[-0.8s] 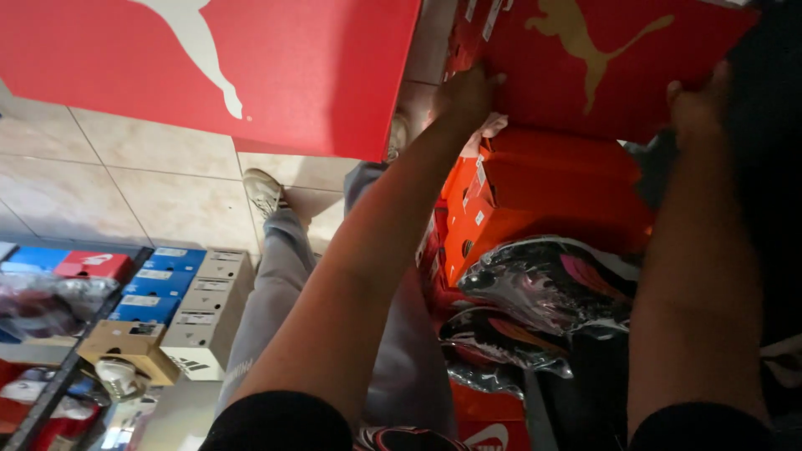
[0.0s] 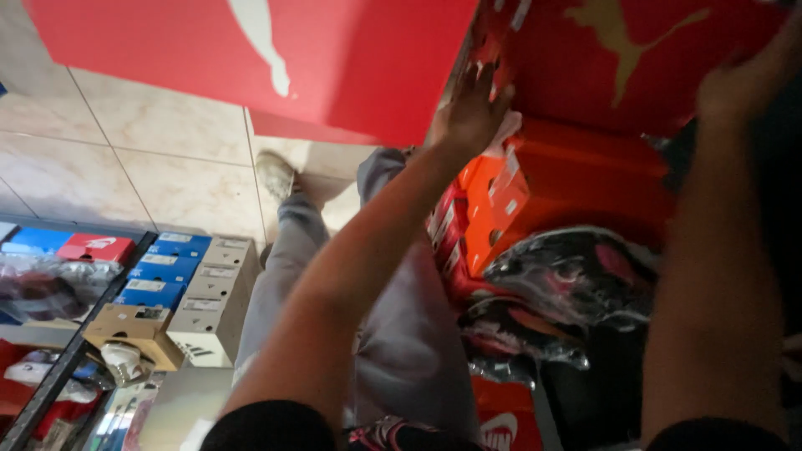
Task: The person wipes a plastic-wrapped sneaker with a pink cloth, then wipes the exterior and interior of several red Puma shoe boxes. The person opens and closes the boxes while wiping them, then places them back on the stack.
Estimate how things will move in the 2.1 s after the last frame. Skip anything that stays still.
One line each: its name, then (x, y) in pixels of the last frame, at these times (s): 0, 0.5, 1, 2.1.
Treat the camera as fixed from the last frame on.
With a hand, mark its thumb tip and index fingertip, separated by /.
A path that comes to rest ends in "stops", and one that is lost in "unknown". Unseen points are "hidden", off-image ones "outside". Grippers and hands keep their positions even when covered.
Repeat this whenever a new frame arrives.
red Puma shoe box with gold logo: (307, 129) (307, 129) (371, 122) (321, 21)
pink cloth: (504, 133) (293, 178) (296, 138) (85, 212)
left hand: (510, 111)/(489, 65) (290, 149)/(269, 131) (282, 147)/(277, 153) outside
right hand: (761, 31)/(782, 13) (373, 249)/(373, 240) (410, 115)/(440, 108) (465, 184)/(512, 142)

